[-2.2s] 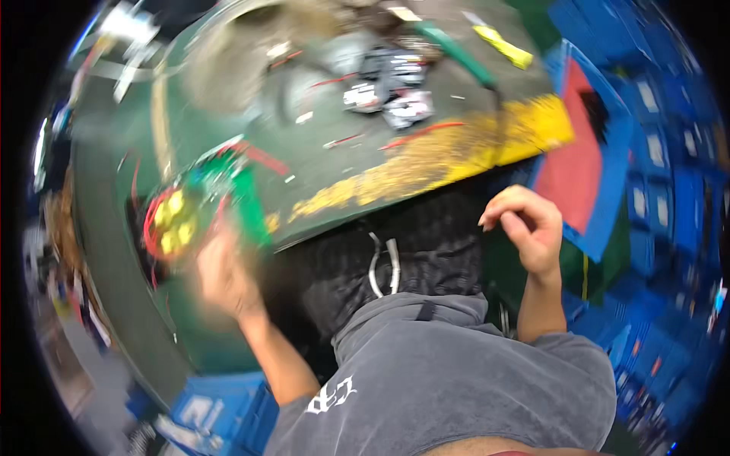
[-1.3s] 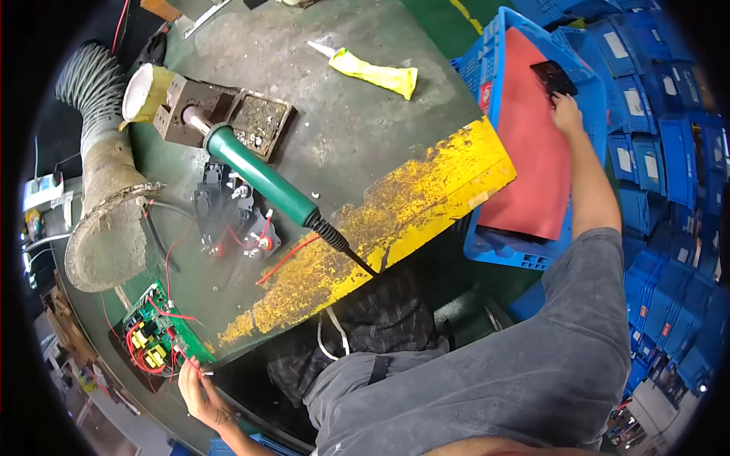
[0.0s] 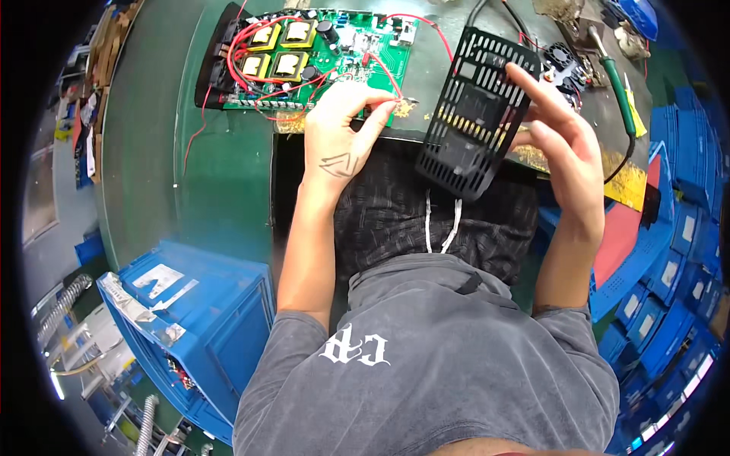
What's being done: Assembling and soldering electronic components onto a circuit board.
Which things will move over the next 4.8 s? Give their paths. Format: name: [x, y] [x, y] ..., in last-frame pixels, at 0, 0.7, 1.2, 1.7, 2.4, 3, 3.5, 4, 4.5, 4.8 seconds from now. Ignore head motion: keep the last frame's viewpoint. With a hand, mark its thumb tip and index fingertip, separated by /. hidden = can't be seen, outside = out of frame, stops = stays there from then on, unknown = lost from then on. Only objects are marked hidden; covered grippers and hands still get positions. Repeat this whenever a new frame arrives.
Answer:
black vented plastic end panel: [477, 114] [475, 69] [460, 65] [465, 70] [444, 65] [448, 66] [450, 67] [450, 62] [447, 61] [445, 58]
thick red wire: [390, 80] [404, 71] [396, 76] [373, 79] [371, 87] [372, 85] [368, 82] [371, 84] [375, 91] [380, 99]
left hand: [391, 105]/[388, 97] [415, 101]/[412, 99] [412, 111]/[403, 106] [398, 101]/[395, 97] [407, 107]/[401, 102] [403, 105]/[397, 101] [400, 104]/[396, 96] [401, 104]/[395, 100] [409, 111]/[402, 106] [408, 108]/[399, 94]
right hand: [536, 124]/[511, 76] [483, 67]/outside [467, 93]/[471, 45] [462, 77]/[435, 38] [459, 75]/[468, 12] [451, 68]/[450, 9] [443, 60]/[445, 17] [440, 68]/[444, 18] [438, 72]/[433, 31] [440, 74]/[428, 30]

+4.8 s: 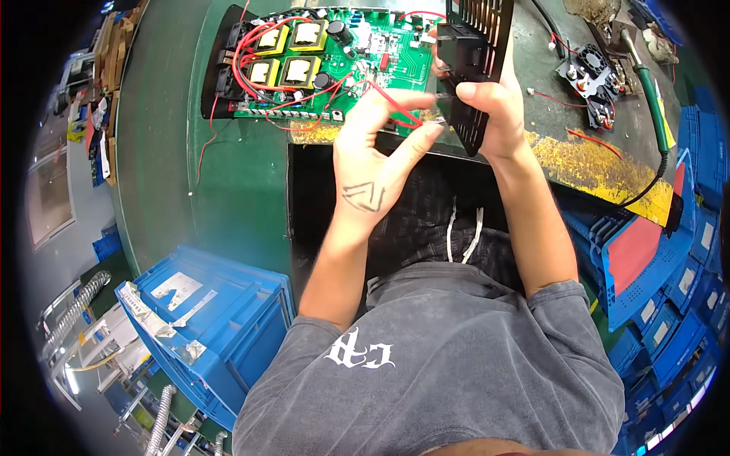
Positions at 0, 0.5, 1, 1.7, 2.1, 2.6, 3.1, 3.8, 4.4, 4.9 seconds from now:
black vented plastic end panel: [470, 66] [457, 61] [451, 58] [434, 52] [431, 55] [431, 59] [447, 66] [497, 79] [464, 43] [469, 40]
thick red wire: [399, 109] [406, 124] [415, 128] [412, 124] [411, 127] [414, 135] [420, 120] [429, 99] stops
thick red wire: [424, 14] [424, 14] [424, 14] [424, 14] hidden hidden hidden [469, 51] [426, 4] [419, 1]
left hand: [430, 121]/[420, 106] [379, 88]/[391, 73] [388, 86]/[408, 75] [398, 84]/[403, 69] [399, 86]/[404, 70] [401, 104]/[404, 76] [411, 109]/[422, 79] [461, 45]/[455, 22] outside [420, 0]/outside
right hand: [465, 85]/[449, 31] [450, 76]/[445, 17] [452, 74]/[434, 20] [433, 85]/[430, 12] [433, 80]/[421, 15] [428, 86]/[420, 16] [436, 86]/[448, 32] [470, 90]/[513, 49] [457, 43]/[454, 13] [466, 43]/[456, 11]

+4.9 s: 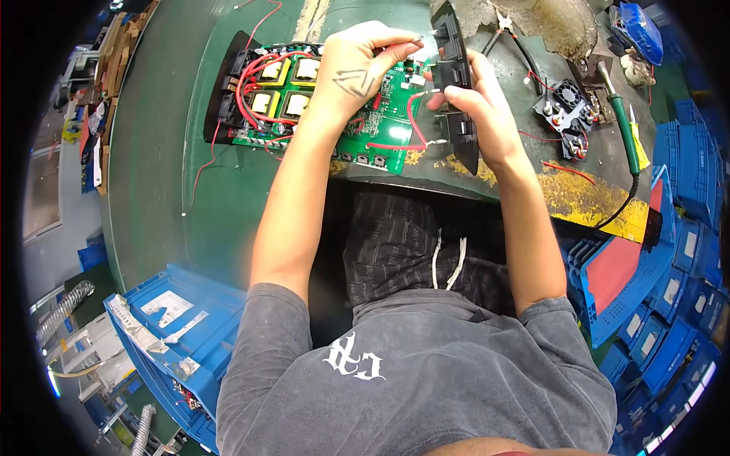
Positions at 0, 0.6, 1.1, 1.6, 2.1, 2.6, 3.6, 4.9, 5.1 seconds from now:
thick red wire: [413, 46] [403, 53] [396, 71] [412, 62] [415, 67] [416, 65] [390, 43] [409, 51] [412, 62]
left hand: [414, 45]/[415, 39] [406, 62]/[410, 47] [393, 78]/[403, 70] [411, 70]/[415, 58] [411, 77]/[418, 63] [410, 68]/[412, 58] [392, 52]/[394, 39] [396, 64]/[410, 46] [406, 73]/[413, 56]
right hand: [452, 87]/[445, 54] [435, 68]/[421, 59] [443, 70]/[424, 58] [446, 75]/[437, 61] [442, 80]/[436, 66] [442, 78]/[436, 68] [440, 76]/[431, 62] [444, 70]/[432, 59] [447, 68]/[433, 59]

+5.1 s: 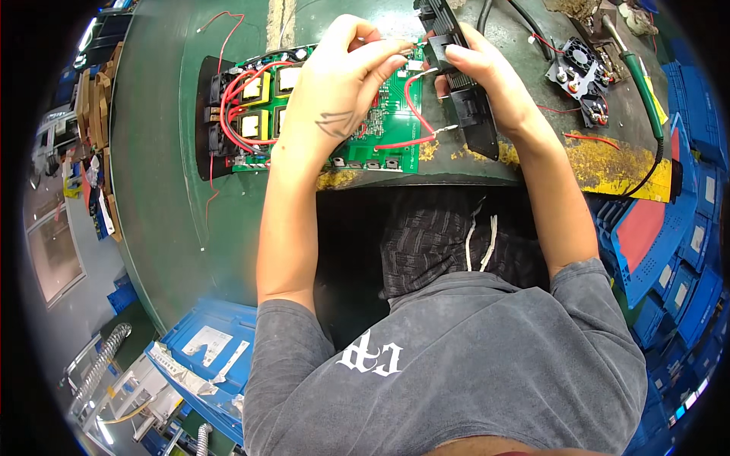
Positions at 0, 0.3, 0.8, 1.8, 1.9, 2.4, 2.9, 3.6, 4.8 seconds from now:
thick red wire: [403, 50] [405, 53] [403, 53] [410, 62] [413, 67] [419, 68] [421, 65] hidden [415, 95]
left hand: [399, 62]/[402, 41] [400, 59]/[396, 49] [406, 60]/[402, 48] [413, 71]/[410, 59] [411, 69]/[411, 57] [410, 73]/[416, 58] [417, 69]/[417, 58] [411, 79]/[414, 26] [430, 110]/[423, 92]
right hand: [444, 49]/[425, 39] [441, 56]/[422, 45] [443, 53]/[425, 41] [434, 72]/[432, 46] [434, 74]/[431, 46] [433, 83]/[437, 46] [438, 86]/[436, 44] [448, 57]/[430, 57] [448, 49]/[422, 47]

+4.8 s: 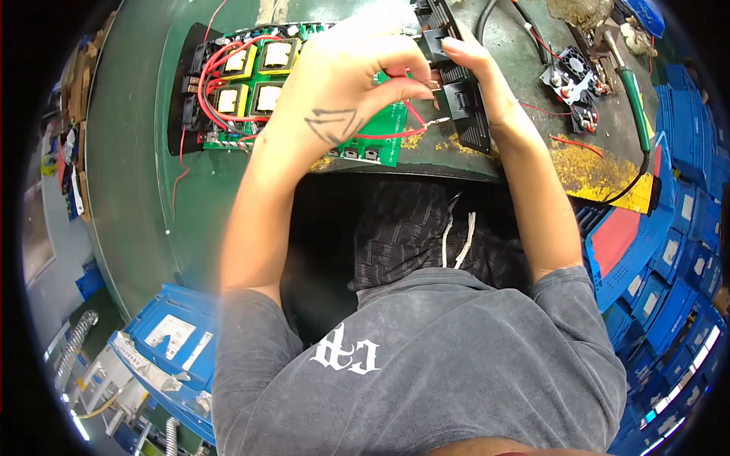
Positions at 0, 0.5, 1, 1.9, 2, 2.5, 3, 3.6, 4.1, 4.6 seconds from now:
black vented plastic end panel: [455, 71] [454, 74] [456, 74] [454, 76] [453, 74] [454, 70] [456, 71] [458, 68] [444, 77] [439, 80]
thick red wire: [411, 78] [405, 93] [409, 88] [432, 92] [429, 92] [419, 83] [412, 49] [410, 73] [398, 88] [388, 85]
left hand: [424, 95]/[420, 76] [417, 100]/[406, 86] [423, 96]/[408, 82] [433, 104]/[426, 83] [430, 98]/[424, 80] [418, 88]/[411, 76] [407, 96]/[405, 90] [411, 56]/[411, 39] [404, 51]/[400, 44] [393, 55]/[395, 47]
right hand: [449, 38]/[420, 34] [433, 45]/[423, 32] [435, 41]/[427, 27] [433, 48]/[418, 19] [432, 48]/[419, 22] [437, 39]/[424, 23] [436, 38]/[425, 29] [439, 39]/[420, 18] [423, 59]/[421, 17] [416, 73]/[416, 8]

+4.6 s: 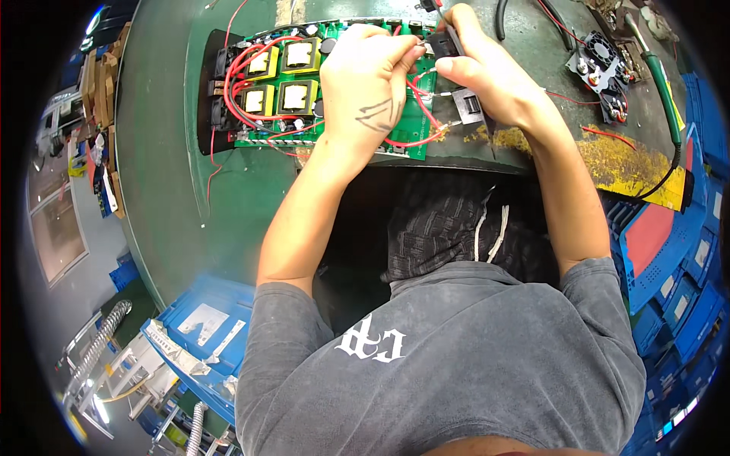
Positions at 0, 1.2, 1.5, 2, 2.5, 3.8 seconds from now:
black vented plastic end panel: [462, 73] [453, 54] [458, 55] [454, 55] [456, 52] [465, 57]
thick red wire: [411, 80] [411, 61] stops
thin red wire: hidden [320, 136] [310, 144] [307, 152] [326, 128] [378, 5]
left hand: [415, 50]/[415, 41] [325, 154]/[319, 141] [303, 152]/[281, 146] [272, 145]/[265, 137] [271, 87]/[285, 86] [392, 10]/[378, 5]
right hand: [438, 67]/[433, 1] [438, 29]/[432, 30] [434, 31]/[435, 27] [434, 32]/[429, 30] [440, 33]/[432, 29] [453, 54]/[439, 29]

